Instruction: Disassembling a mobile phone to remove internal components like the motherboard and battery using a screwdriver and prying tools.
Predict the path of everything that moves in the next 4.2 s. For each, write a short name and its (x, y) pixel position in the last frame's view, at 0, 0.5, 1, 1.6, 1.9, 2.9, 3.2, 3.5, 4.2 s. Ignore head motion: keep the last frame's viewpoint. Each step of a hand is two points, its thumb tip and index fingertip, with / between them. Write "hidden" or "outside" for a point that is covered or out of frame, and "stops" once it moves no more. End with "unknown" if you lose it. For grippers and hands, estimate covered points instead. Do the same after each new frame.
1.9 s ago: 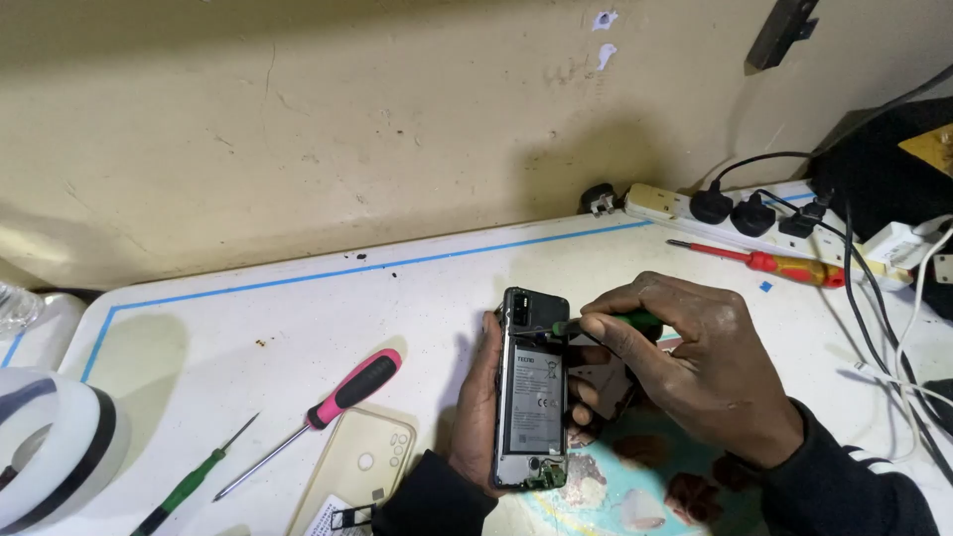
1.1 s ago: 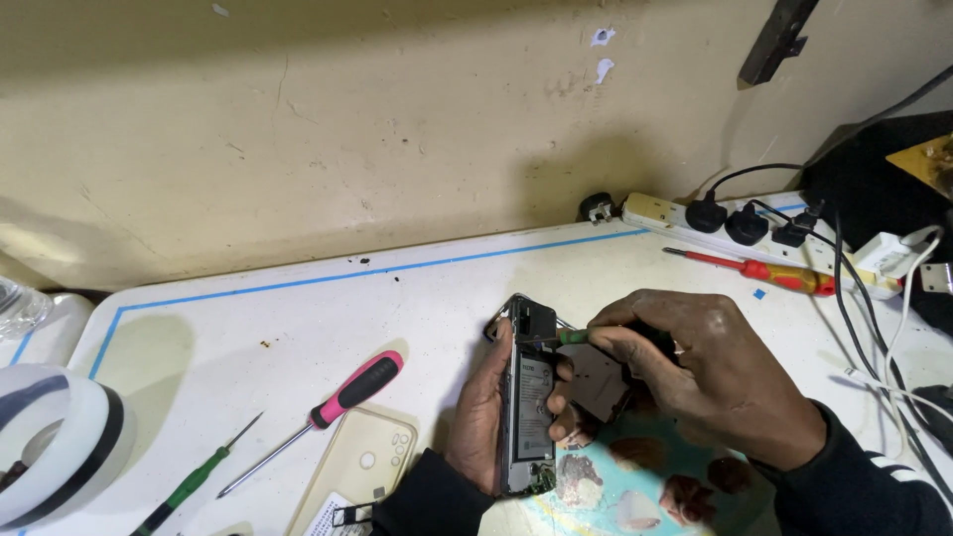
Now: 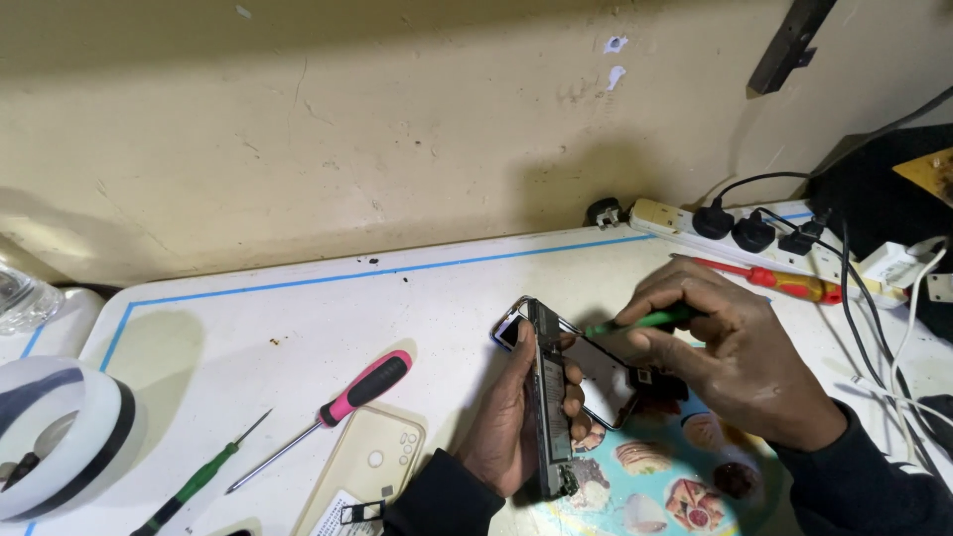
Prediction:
green precision screwdriver: (633, 323) (636, 332) (634, 326) (639, 332) (643, 332) (660, 303) (654, 313) (651, 315) (651, 325)
left hand: (526, 329)/(572, 364) (523, 331)/(572, 341) (528, 333)/(571, 350) (525, 332)/(576, 354) (496, 325)/(562, 334) (487, 319)/(580, 319) (483, 319)/(576, 317) (485, 318)/(576, 316) (503, 324)/(581, 331)
right hand: (633, 332)/(622, 323) (630, 339)/(630, 330) (628, 345)/(629, 314) (638, 325)/(625, 322) (639, 344)/(639, 326) (668, 308)/(658, 296) (655, 319)/(655, 315) (649, 323)/(651, 314) (688, 350)/(642, 346)

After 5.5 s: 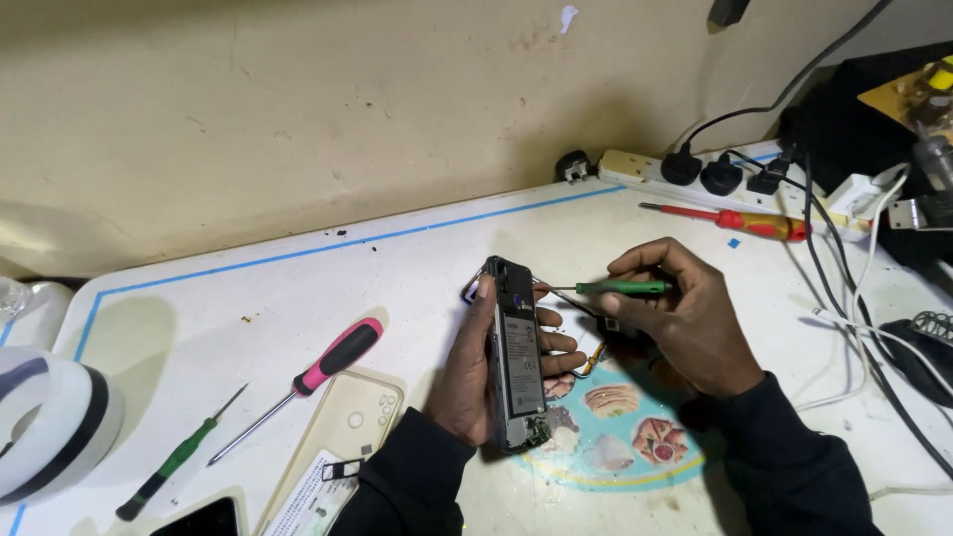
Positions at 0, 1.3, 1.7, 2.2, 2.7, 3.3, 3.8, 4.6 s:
opened Tecno smartphone: (517, 354) (498, 349) (511, 359) (511, 359) (516, 363) (531, 371) stops
green precision screwdriver: (608, 287) (646, 283) (639, 273) (619, 283) (608, 293) (617, 291) (618, 294) (619, 302)
left hand: (484, 284)/(549, 291) (453, 279)/(531, 283) (473, 279)/(559, 291) (476, 277)/(565, 293) (488, 285)/(557, 277) (513, 295)/(549, 266) (503, 294)/(553, 268) (512, 296)/(561, 273)
right hand: (603, 303)/(618, 273) (646, 279)/(649, 278) (643, 273)/(645, 267) (621, 284)/(621, 276) (610, 292)/(609, 283) (613, 297)/(609, 280) (612, 301)/(604, 296) (625, 289)/(620, 311)

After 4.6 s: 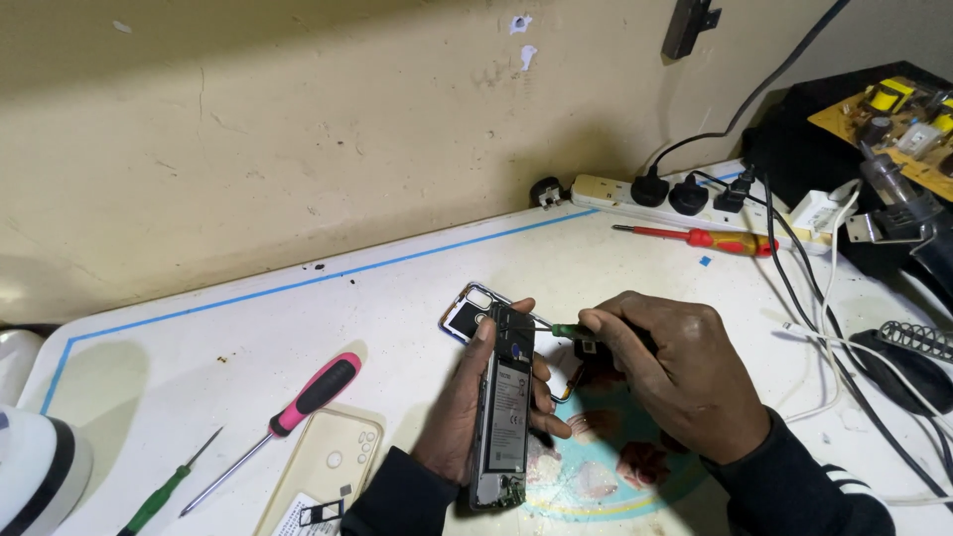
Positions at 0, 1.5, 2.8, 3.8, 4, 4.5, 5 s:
opened Tecno smartphone: (505, 408) (508, 408) (463, 383) (480, 388) (489, 395) (495, 400) (498, 401)
left hand: (484, 328)/(534, 301) (491, 329)/(527, 300) (414, 317)/(492, 315) (438, 313)/(509, 307) (447, 313)/(522, 297) (461, 316)/(540, 298) (469, 318)/(543, 297)
right hand: (591, 318)/(589, 339) (599, 315)/(593, 317) (590, 331)/(589, 317) (590, 316)/(598, 302) (576, 324)/(581, 307) stops

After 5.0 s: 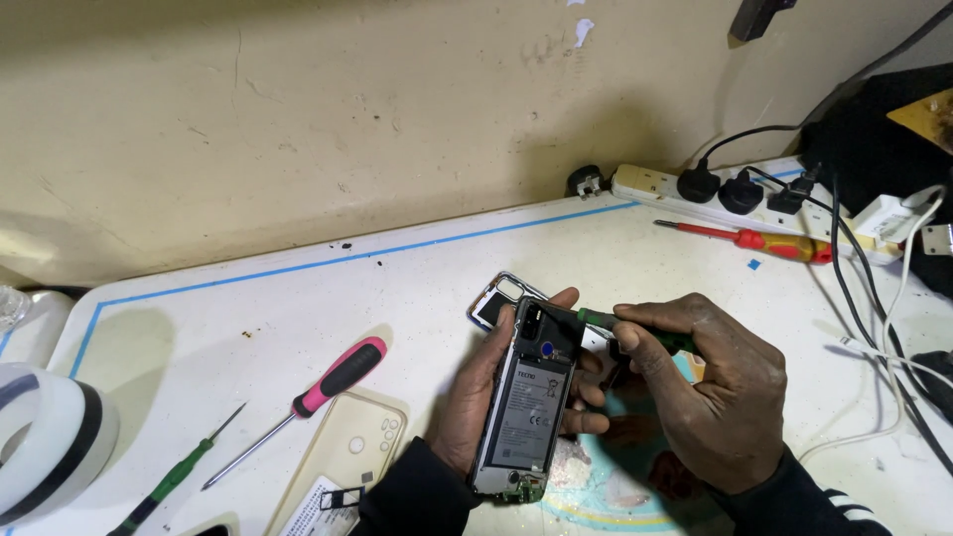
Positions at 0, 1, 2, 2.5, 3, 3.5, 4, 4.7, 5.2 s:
opened Tecno smartphone: (527, 400) (540, 415) (541, 412) (540, 411) (493, 384) (495, 381) (506, 383) (450, 360) (443, 358)
green precision screwdriver: (622, 325) (645, 318) (647, 313) (647, 313) (653, 316) (656, 318) (676, 312) (601, 323) (524, 446)
left hand: (502, 312)/(580, 294) (535, 323)/(578, 294) (532, 319)/(578, 296) (528, 318)/(578, 293) (444, 298)/(547, 298) (447, 300)/(539, 298) (459, 299)/(551, 295) (382, 304)/(463, 266) (377, 307)/(452, 267)
right hand: (626, 326)/(626, 309) (628, 331)/(636, 299) (647, 333)/(659, 300) (649, 328)/(656, 311) (656, 326)/(662, 311) (663, 326)/(669, 311) (657, 318)/(681, 302) (596, 341)/(588, 312) (529, 443)/(518, 433)

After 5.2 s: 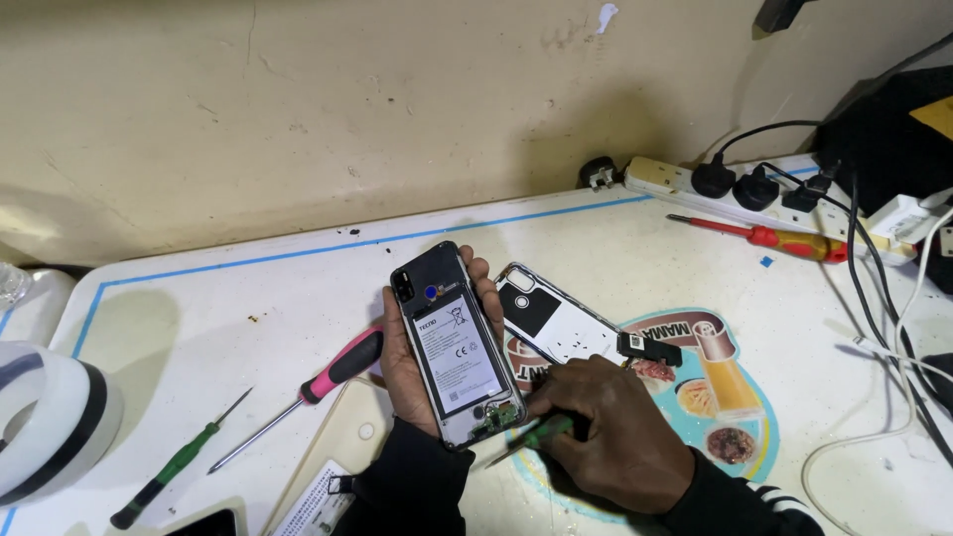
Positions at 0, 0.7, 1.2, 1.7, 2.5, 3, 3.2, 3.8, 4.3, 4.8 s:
opened Tecno smartphone: (454, 345) (464, 348) (498, 357) (501, 356) (520, 365) (529, 369) (530, 372) (531, 371) (530, 369) (508, 362)
green precision screwdriver: (533, 436) (588, 371) (629, 309) (609, 326) (615, 324) (620, 330) (625, 327) (628, 324) (628, 324) (638, 320)
left hand: (388, 292)/(466, 254) (396, 298)/(473, 260) (442, 282)/(538, 280) (448, 281)/(542, 279) (487, 289)/(553, 299) (510, 286)/(565, 309) (508, 290)/(566, 311) (506, 288)/(563, 307) (504, 289)/(561, 309) (458, 280)/(543, 288)
right hand: (539, 434)/(527, 423) (610, 368)/(573, 344) (634, 321)/(632, 290) (616, 334)/(608, 305) (618, 339)/(618, 298) (643, 324)/(624, 323) (633, 332)/(632, 307) (634, 326)/(635, 316) (631, 330)/(632, 321) (641, 330)/(643, 312)

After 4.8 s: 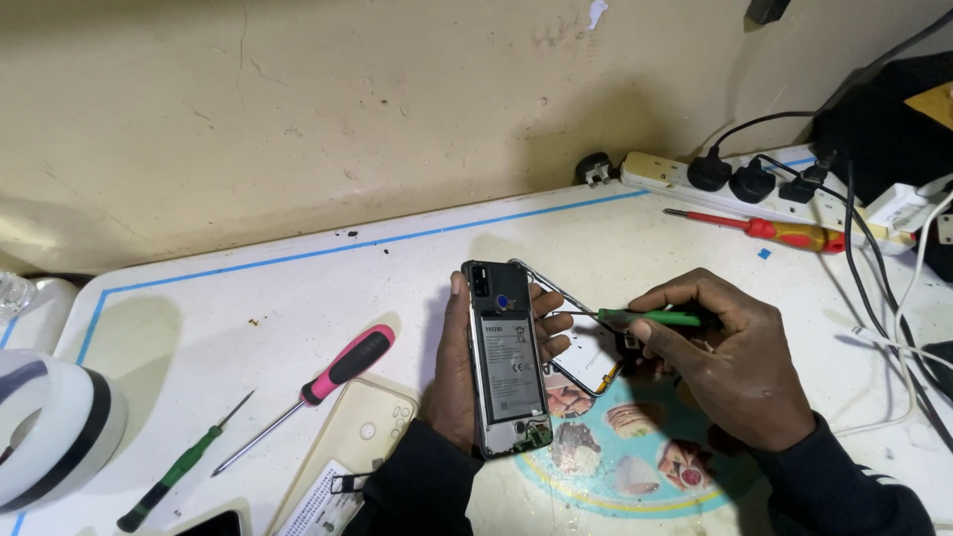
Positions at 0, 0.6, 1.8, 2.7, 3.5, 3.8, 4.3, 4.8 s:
opened Tecno smartphone: (506, 360) (509, 362) (538, 395) (542, 399) (540, 411) (541, 413) (529, 408) (533, 415)
green precision screwdriver: (634, 316) (645, 301) (590, 372) (602, 413) (643, 444) (639, 442) (644, 443) (630, 449)
left hand: (455, 280)/(539, 286) (460, 281)/(547, 293) (526, 302)/(580, 348) (538, 305)/(590, 353) (547, 307)/(605, 311) (555, 308)/(612, 327) (530, 302)/(599, 309) (544, 305)/(579, 351)
right hand: (637, 326)/(639, 307) (655, 301)/(651, 289) (566, 354)/(562, 337) (582, 354)/(634, 381) (603, 385)/(632, 403) (574, 388)/(610, 395) (572, 377)/(619, 404) (587, 401)/(622, 406)

